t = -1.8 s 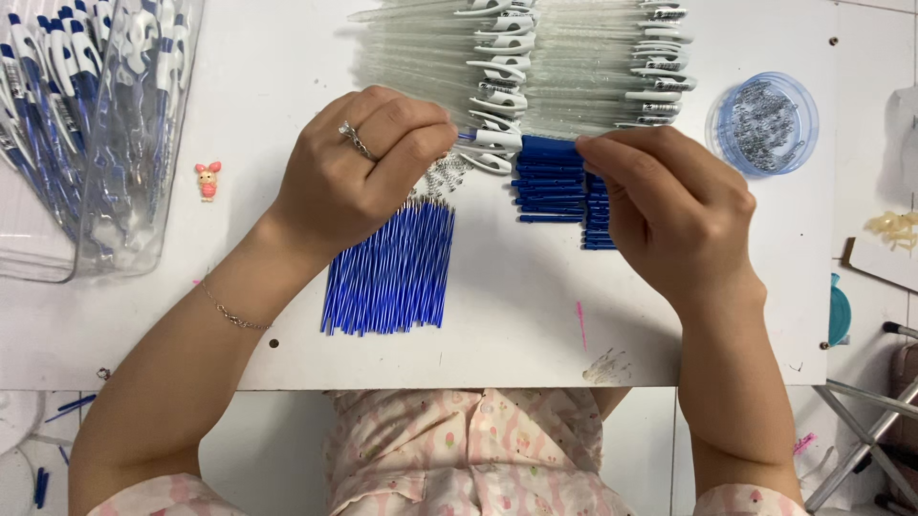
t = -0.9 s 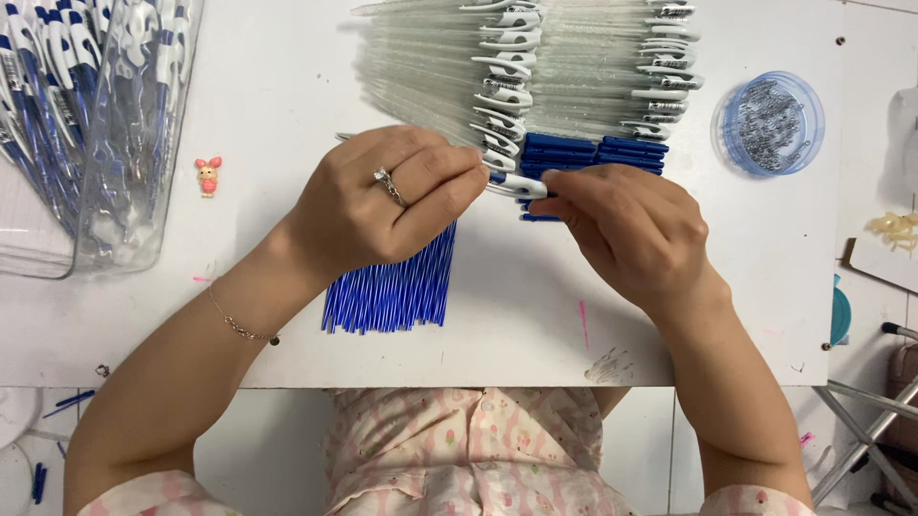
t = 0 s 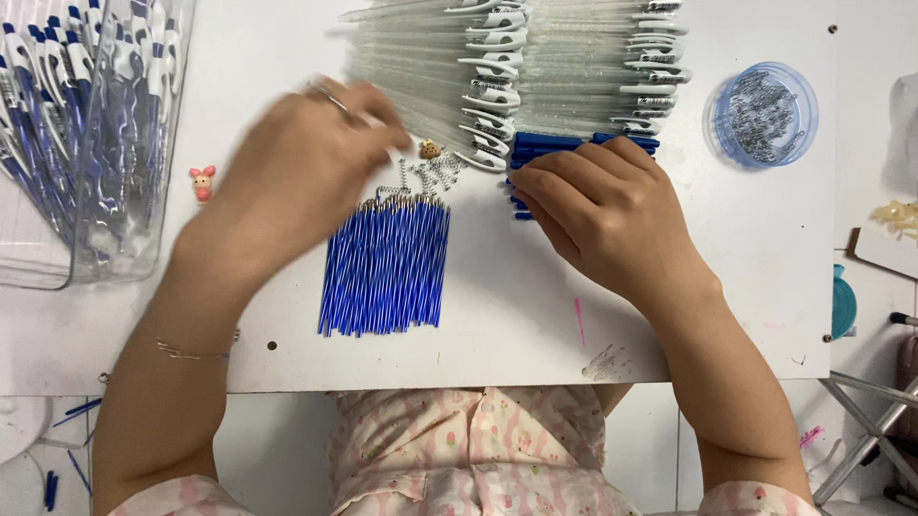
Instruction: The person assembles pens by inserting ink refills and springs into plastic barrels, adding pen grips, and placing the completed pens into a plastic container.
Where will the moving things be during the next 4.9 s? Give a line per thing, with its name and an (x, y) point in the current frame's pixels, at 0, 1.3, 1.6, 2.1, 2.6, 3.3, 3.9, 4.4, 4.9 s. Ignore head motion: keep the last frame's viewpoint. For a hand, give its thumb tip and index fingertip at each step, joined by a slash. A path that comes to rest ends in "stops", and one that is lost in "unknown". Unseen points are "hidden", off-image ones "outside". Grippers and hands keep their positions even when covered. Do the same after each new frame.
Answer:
blue ink refill: hidden (480, 246) (493, 238) (489, 188) (483, 195) (537, 149) (528, 151) stops
left hand: (381, 149)/(407, 142) (355, 146)/(355, 140) (330, 148)/(359, 135) (400, 161)/(429, 168) (426, 170)/(439, 192) (372, 115)/(393, 132) (356, 96)/(385, 121) (390, 100)/(388, 111) (351, 92)/(380, 107)
right hand: (525, 182)/(518, 179) (500, 255)/(503, 257) (515, 248)/(495, 229) (517, 195)/(499, 176) (517, 201)/(495, 188) (561, 151)/(548, 140) (555, 155)/(544, 144) stops

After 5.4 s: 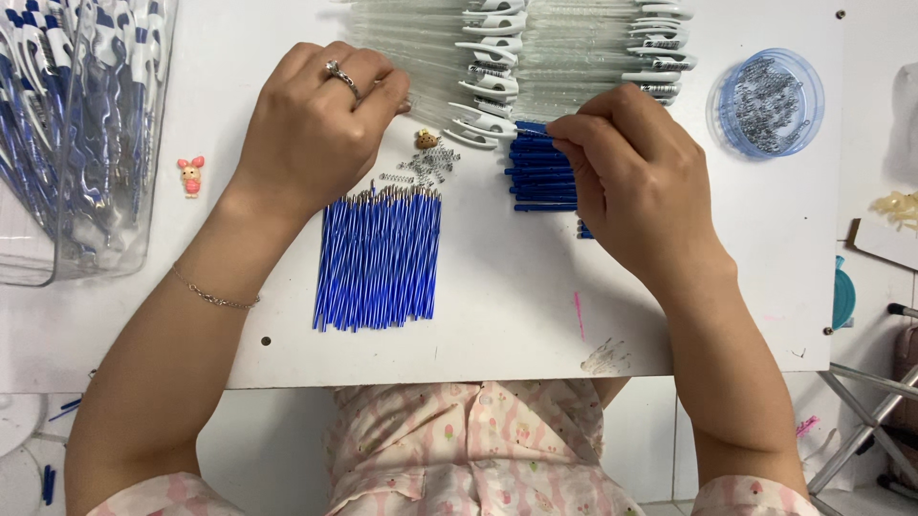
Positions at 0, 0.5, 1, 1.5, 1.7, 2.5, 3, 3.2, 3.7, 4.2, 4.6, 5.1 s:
clear pen barrel with white clip: (430, 113) (432, 113) (435, 115) (446, 126) (447, 117) (402, 37) (413, 72) (415, 70) (425, 104) (432, 104) (435, 116) (442, 131)
dark blue pen plunger: hidden hidden hidden hidden hidden hidden (532, 206) (524, 203) (543, 103) (543, 90) (536, 104) (526, 131)
left hand: (358, 72)/(387, 89) (391, 70)/(384, 99) (391, 82)/(385, 102) (406, 95)/(408, 99) (405, 105)/(433, 104) (400, 57)/(393, 38) (410, 92)/(410, 80) (406, 86)/(435, 63) (433, 115)/(463, 86) (439, 116)/(463, 89) (441, 111)/(462, 87) (450, 123)/(464, 107)
right hand: (571, 123)/(557, 126) (578, 123)/(565, 128) (573, 123)/(560, 127) (569, 128)/(548, 130) (560, 143)/(510, 110) (545, 211)/(549, 203) (547, 210)/(551, 204) (523, 208)/(538, 203) (570, 124)/(555, 95) (576, 103)/(572, 94) (583, 103)/(580, 94) (549, 126)/(547, 121)

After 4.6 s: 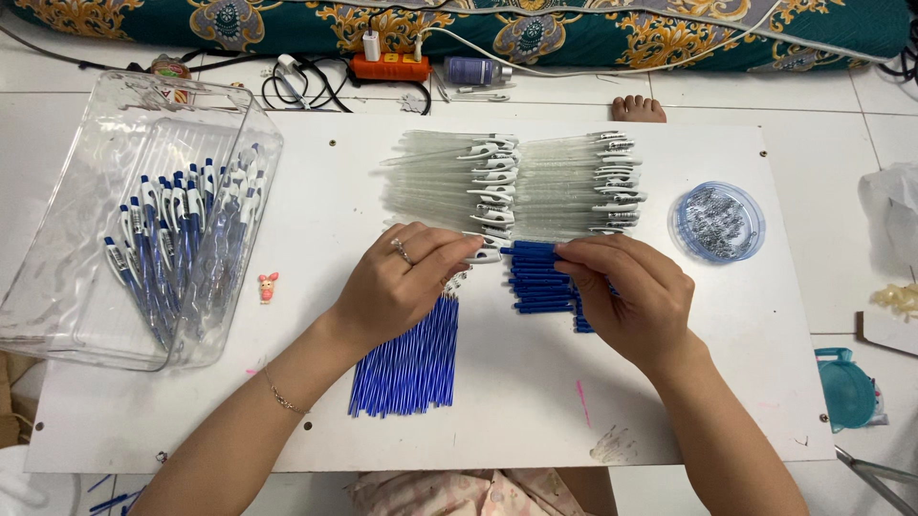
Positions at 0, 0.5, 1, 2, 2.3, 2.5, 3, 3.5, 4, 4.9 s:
clear pen barrel with white clip: (462, 257) (467, 268) (469, 282) (158, 179) (159, 171) (156, 173) hidden hidden hidden hidden
dark blue pen plunger: (531, 252) (525, 269) (518, 293) (163, 150) (157, 148) (150, 145) hidden hidden hidden hidden
blue ink refill: hidden hidden hidden hidden hidden hidden (450, 347) (450, 347) (445, 350) (544, 275)
left hand: (467, 255)/(481, 241) (473, 264)/(482, 256) (480, 279)/(483, 267) (191, 229)/(161, 186) (197, 230)/(163, 189) (197, 227)/(171, 195) (318, 192)/(302, 170) (406, 274)/(412, 278) (393, 242)/(423, 230) (451, 260)/(471, 261)
right hand: (563, 251)/(560, 246) (541, 266)/(539, 263) (515, 292)/(523, 281) (731, 441)/(764, 387) (805, 464)/(817, 414) (833, 480)/(832, 434) (797, 293)/(804, 256) (450, 359)/(449, 363) (439, 354)/(442, 364) (570, 286)/(563, 277)

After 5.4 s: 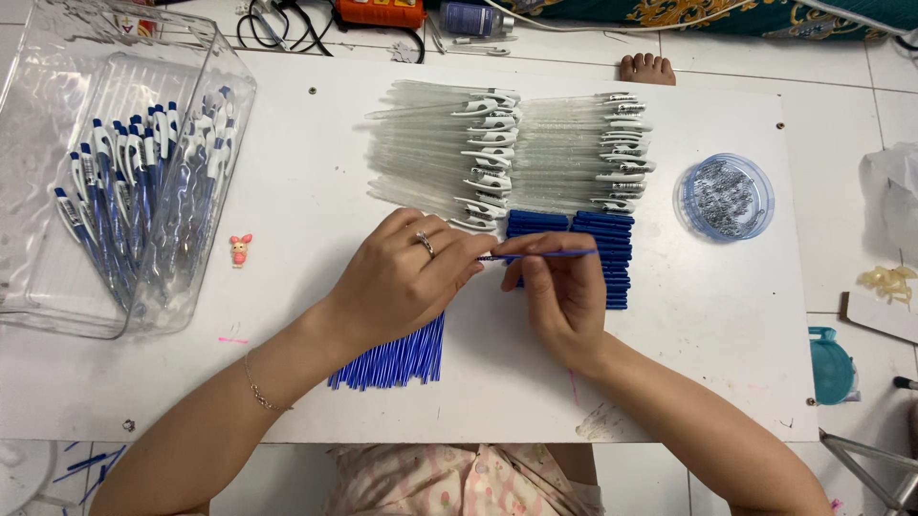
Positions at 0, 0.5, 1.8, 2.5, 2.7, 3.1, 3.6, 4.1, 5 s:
blue ink refill: (539, 255) (565, 224) (576, 215) (456, 218) (452, 217) (455, 213) (461, 212) (461, 204) hidden
small metal spring: (485, 258) (502, 231) hidden hidden hidden hidden hidden hidden hidden
clear pen barrel with white clip: (435, 209) (438, 211) (449, 211) (449, 219) (445, 217) (448, 214) (455, 211) (453, 204) (457, 227)
dark blue pen plunger: hidden hidden hidden (517, 291) (520, 305) (521, 291) (542, 221) (552, 213) (540, 246)
left hand: (479, 259)/(493, 243) (421, 198)/(427, 195) (439, 217)/(444, 214) (450, 222)/(455, 215) (445, 218)/(451, 212) (441, 216)/(452, 210) (439, 208)/(450, 209) (436, 200)/(451, 200) (442, 210)/(448, 221)
right hand: (535, 261)/(531, 253) (579, 229)/(574, 222) (579, 218)/(580, 214) (526, 294)/(535, 293) (526, 307)/(528, 304) (527, 291)/(537, 291) (565, 229)/(550, 219) (586, 212)/(574, 207) (554, 245)/(558, 243)

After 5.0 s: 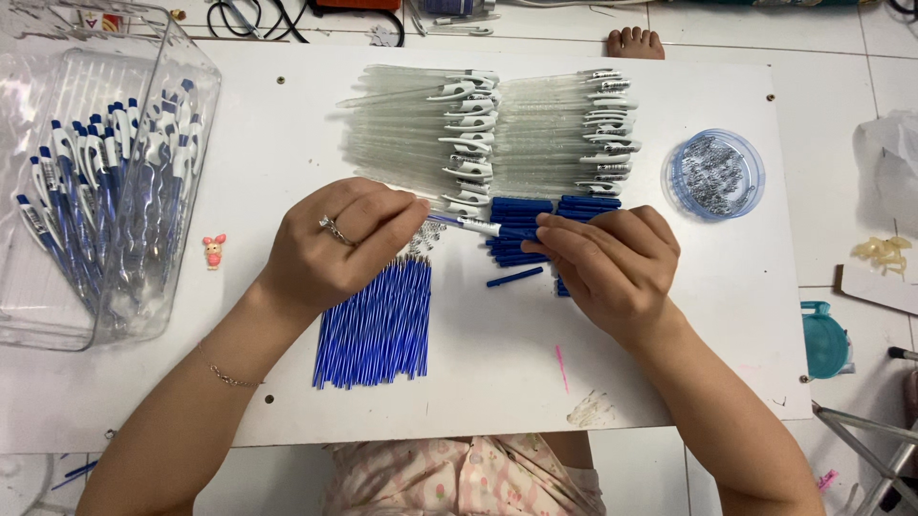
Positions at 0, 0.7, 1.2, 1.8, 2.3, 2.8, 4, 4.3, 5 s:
clear pen barrel with white clip: (433, 218) (456, 243) (454, 239) hidden hidden hidden hidden hidden hidden
dark blue pen plunger: (521, 234) (524, 260) (522, 254) hidden hidden hidden hidden hidden hidden
blue ink refill: hidden hidden hidden (427, 321) (427, 321) (428, 324) (453, 297) (451, 281) (388, 176)
left hand: (415, 201)/(423, 212) (441, 230)/(448, 239) (442, 228)/(446, 231) (117, 225)/(73, 158) (342, 173)/(351, 171) (381, 278)/(417, 305) (377, 276)/(452, 288) (423, 267)/(447, 273) (418, 211)/(418, 202)
right hand: (535, 232)/(538, 230) (515, 259)/(525, 257) (515, 255)/(520, 251) (497, 289)/(493, 287) (460, 319)/(425, 321) (590, 178)/(576, 182) (439, 248)/(440, 243) (468, 236)/(458, 235) (491, 233)/(464, 206)

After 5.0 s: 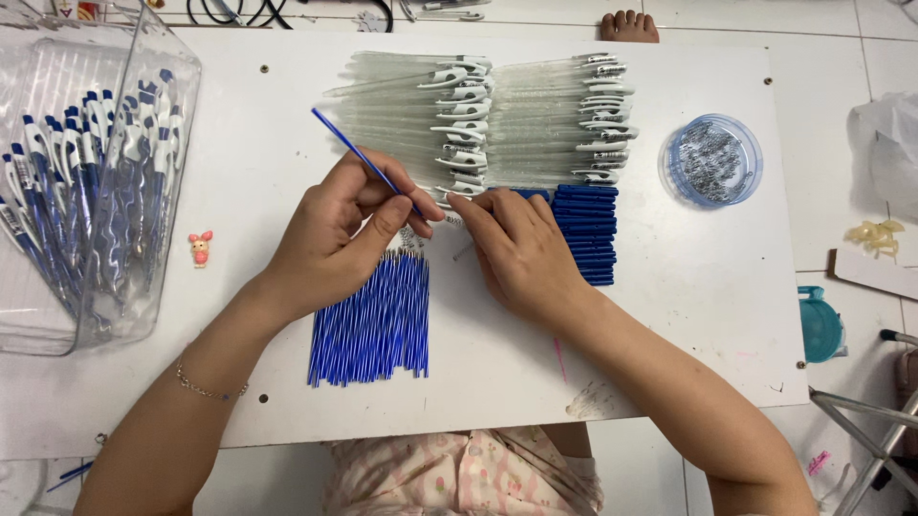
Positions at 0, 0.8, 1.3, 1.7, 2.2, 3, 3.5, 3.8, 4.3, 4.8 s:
blue ink refill: (373, 168) (384, 198) (395, 218) (387, 215) (428, 239) (572, 187) (574, 194) (564, 202) (471, 170) (430, 193)
small metal spring: (446, 195) (473, 223) (478, 228) (476, 225) (486, 215) (501, 201) hidden hidden hidden hidden
clear pen barrel with white clip: (412, 192) (412, 192) (412, 192) (412, 192) (412, 192) (410, 194) (426, 213) (430, 214) (431, 198) (431, 194)
left hand: (406, 203)/(407, 194) (431, 218)/(415, 208) (442, 229)/(428, 225) (435, 226)/(421, 222) (465, 267)/(462, 248) (372, 190)/(385, 192) (400, 208)/(414, 211) (407, 213)/(421, 214) (410, 207)/(427, 201) (409, 200)/(428, 192)
right hand: (483, 224)/(454, 197) (499, 218)/(495, 197) (502, 221)/(498, 203) (505, 219)/(503, 203) (452, 267)/(444, 251) (521, 206)/(517, 191) (519, 209)/(512, 199) (516, 219)/(510, 206) (532, 265)/(537, 263) (543, 279)/(551, 274)

